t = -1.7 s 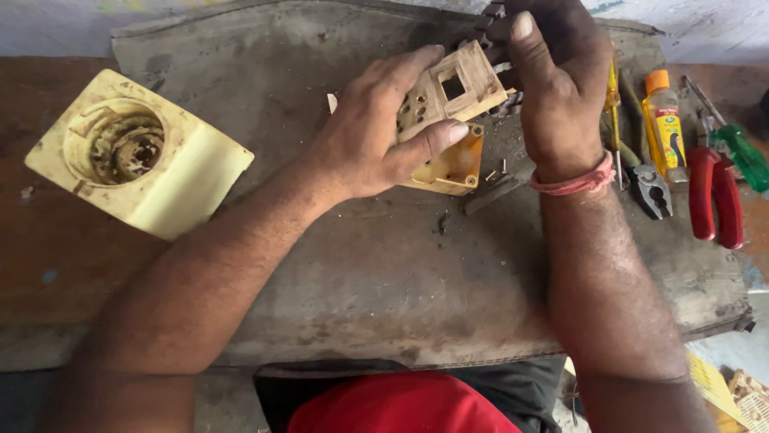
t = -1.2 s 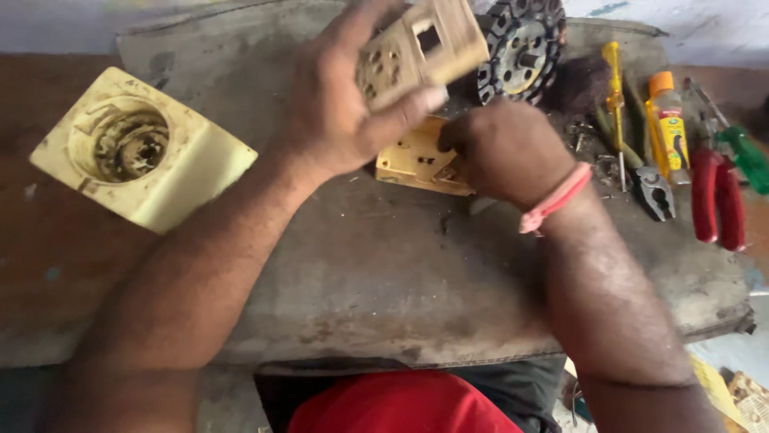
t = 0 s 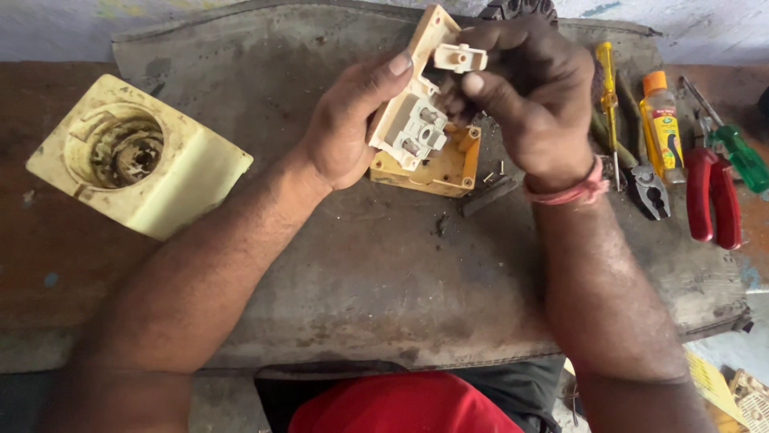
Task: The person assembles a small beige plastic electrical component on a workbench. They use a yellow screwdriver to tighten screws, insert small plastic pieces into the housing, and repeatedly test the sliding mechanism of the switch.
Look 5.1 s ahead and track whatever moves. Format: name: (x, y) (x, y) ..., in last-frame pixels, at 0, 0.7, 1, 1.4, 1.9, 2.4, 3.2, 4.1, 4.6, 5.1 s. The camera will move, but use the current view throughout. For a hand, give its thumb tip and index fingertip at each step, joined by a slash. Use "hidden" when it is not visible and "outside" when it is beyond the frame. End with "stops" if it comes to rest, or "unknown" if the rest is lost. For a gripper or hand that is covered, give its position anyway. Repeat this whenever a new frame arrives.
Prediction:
beige socket faceplate: (415, 90) (415, 84) (415, 85) (413, 91) (429, 93) (424, 97) (420, 100) (419, 99) (423, 109) (415, 125)
small beige switch rocker: (460, 58) (432, 68) (431, 70) (429, 77) (445, 93) (430, 90) (426, 97) (435, 94) (428, 94) hidden
left hand: (397, 63)/(446, 66) (386, 59)/(440, 62) (384, 58)/(441, 67) (395, 67)/(441, 72) (414, 83)/(446, 91) (416, 85)/(430, 69) (425, 90)/(413, 66) (423, 123)/(426, 76) (438, 126)/(420, 48) (436, 109)/(434, 70)
right hand: (470, 72)/(475, 54) (430, 94)/(457, 73) (433, 94)/(450, 70) (438, 86)/(454, 65) (443, 97)/(458, 60) (434, 99)/(445, 57) (428, 103)/(444, 61) (446, 89)/(475, 54) (445, 91)/(471, 56) (442, 84)/(461, 72)

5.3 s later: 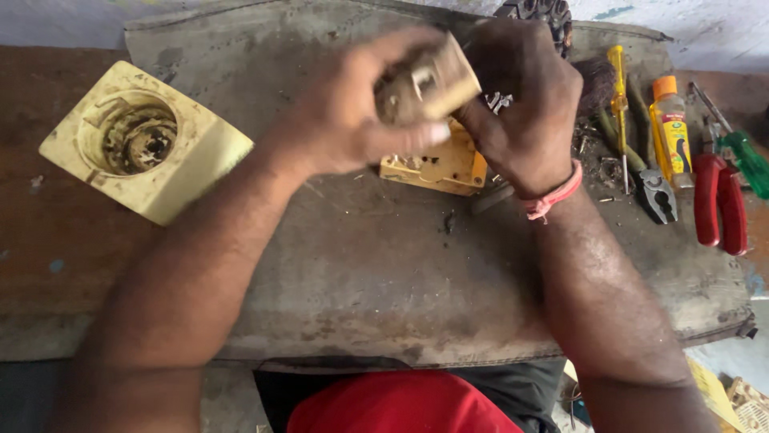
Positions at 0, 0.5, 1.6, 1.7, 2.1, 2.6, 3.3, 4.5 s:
beige socket faceplate: (423, 87) (397, 66) (416, 97) (416, 96) (417, 98) (433, 106) (424, 109) (442, 98)
left hand: (432, 136)/(434, 48) (380, 39)/(429, 24) (416, 78)/(450, 60) (412, 79)/(452, 64) (406, 76)/(448, 65) (427, 81)/(449, 92) (419, 94)/(408, 86) (433, 98)/(464, 59)
right hand: (450, 92)/(472, 66) (419, 160)/(409, 157) (455, 88)/(459, 83) (451, 87)/(453, 88) (421, 91)/(442, 78) (434, 103)/(481, 32) (424, 113)/(456, 65) (501, 100)/(477, 62)

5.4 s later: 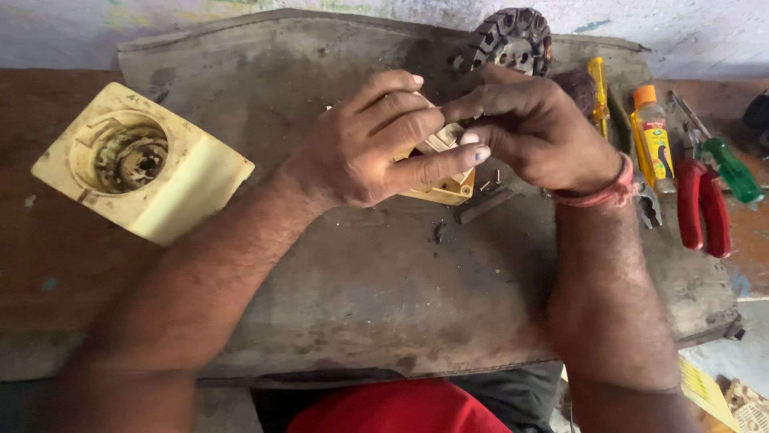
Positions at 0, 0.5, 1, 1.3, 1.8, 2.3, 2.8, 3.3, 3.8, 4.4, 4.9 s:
beige socket faceplate: (427, 130) (437, 131) (432, 132) (440, 139) (413, 160) (421, 164) (431, 162) (429, 165) (429, 161) (435, 159) (440, 152)
yellowish plastic switch box base: (430, 172) (430, 172) (430, 172) (430, 172) (430, 172) (430, 172) (418, 184) (416, 188) (419, 184) (422, 182) (429, 175)
left hand: (440, 155)/(485, 155) (450, 152)/(478, 141) (426, 126)/(436, 87) (447, 153)/(453, 100) (399, 212)/(437, 95) (399, 195)/(432, 105) (408, 202)/(419, 112) (405, 199)/(414, 122) (407, 197)/(418, 121) (413, 196)/(419, 120) (410, 189)/(418, 115)
right hand: (468, 139)/(452, 122) (476, 136)/(458, 100) (455, 145)/(445, 121) (455, 139)/(449, 129) (432, 177)/(421, 160) (462, 174)/(440, 158) (473, 186)/(442, 164) (468, 200)/(438, 167) (470, 197)/(446, 166) (477, 192)/(449, 165) (488, 146)/(478, 128)

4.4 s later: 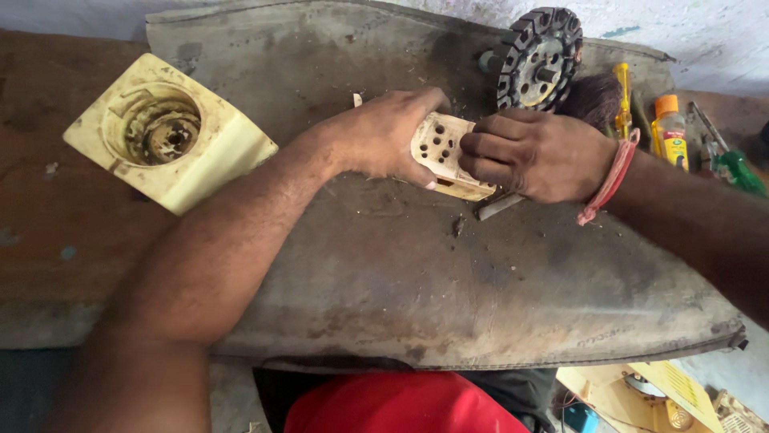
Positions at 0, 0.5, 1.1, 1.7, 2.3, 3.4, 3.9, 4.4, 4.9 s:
beige socket faceplate: (453, 152) (457, 145) (461, 140) (449, 130) stops
yellowish plastic switch box base: (449, 171) (454, 165) (457, 161) (447, 150) stops
small metal screw: hidden hidden hidden (502, 134) (485, 160) (482, 157) (493, 154) (485, 156) (488, 168)
left hand: (428, 188)/(439, 112) (426, 181)/(438, 107) (428, 176)/(443, 104) (419, 165)/(429, 93) stops
right hand: (493, 187)/(468, 158) (510, 141)/(502, 122) (515, 198)/(506, 173) (504, 144)/(511, 133) (498, 166)/(495, 160) (479, 160)/(503, 161) (486, 150)/(498, 153) (482, 157)/(493, 156) (521, 184)/(517, 163)

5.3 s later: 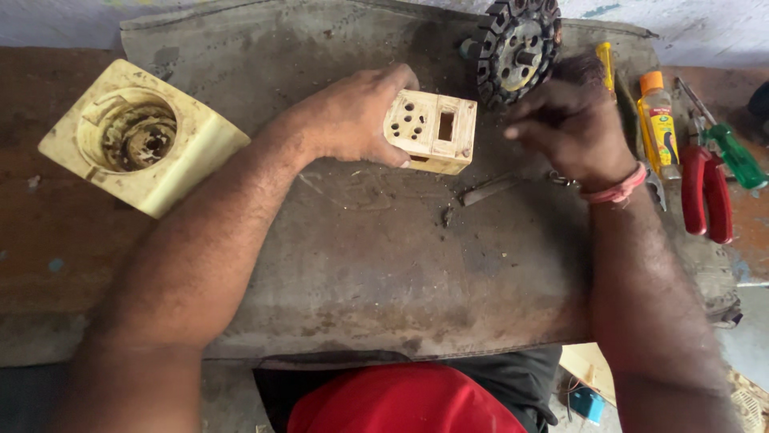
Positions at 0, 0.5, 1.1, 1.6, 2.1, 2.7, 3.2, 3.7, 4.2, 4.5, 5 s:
beige socket faceplate: (430, 125) (434, 138) (432, 137) (432, 135) (429, 132) (427, 133) (429, 132) (430, 132) (422, 119) (416, 116) (415, 120)
yellowish plastic switch box base: (427, 144) (430, 158) (428, 156) (428, 155) (426, 152) (424, 153) (426, 152) (427, 151) (419, 138) (413, 136) (414, 142)
small metal screw: (501, 125) (479, 120) (470, 122) (473, 118) (470, 116) (470, 117) (471, 114) (466, 112) (460, 98) stops
yellow screwdriver: (608, 87) (608, 87) (608, 87) (608, 87) (608, 87) (608, 87) (608, 87) (608, 87) (608, 96) (619, 75) outside
left hand: (401, 165)/(410, 93) (399, 174)/(416, 99) (400, 172)/(414, 96) (398, 170)/(414, 97) (401, 171)/(415, 94) (399, 171)/(411, 94) (400, 170)/(413, 94) (399, 169)/(412, 96) (395, 159)/(400, 86) (408, 151)/(403, 63) (501, 59)/(495, 21)
right hand: (511, 133)/(516, 123) (492, 120)/(504, 107) (476, 120)/(481, 110) (477, 118)/(483, 109) (478, 114)/(484, 111) (480, 118)/(483, 110) (480, 115)/(485, 110) (469, 108)/(486, 111) (616, 98)/(628, 95) (639, 84)/(652, 63) outside

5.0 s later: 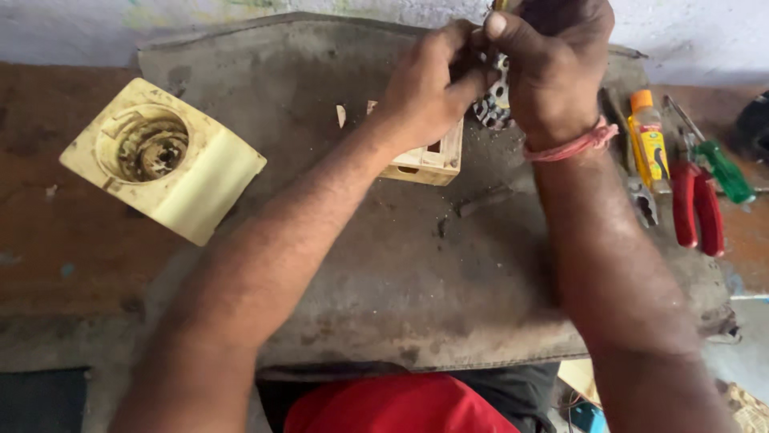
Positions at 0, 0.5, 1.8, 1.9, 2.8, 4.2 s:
yellow screwdriver: (490, 26) (466, 33) (508, 43) (509, 46) (508, 36) (509, 35)
left hand: (498, 82)/(491, 48) (473, 88)/(468, 72) (474, 96)/(487, 81) (482, 97)/(486, 83) (482, 95)/(486, 85) (483, 94)/(491, 77)
right hand: (491, 16)/outside (535, 25)/(547, 4) (487, 64)/(501, 34) (476, 63)/(495, 36) (477, 51)/(500, 26) (480, 47)/(507, 21)

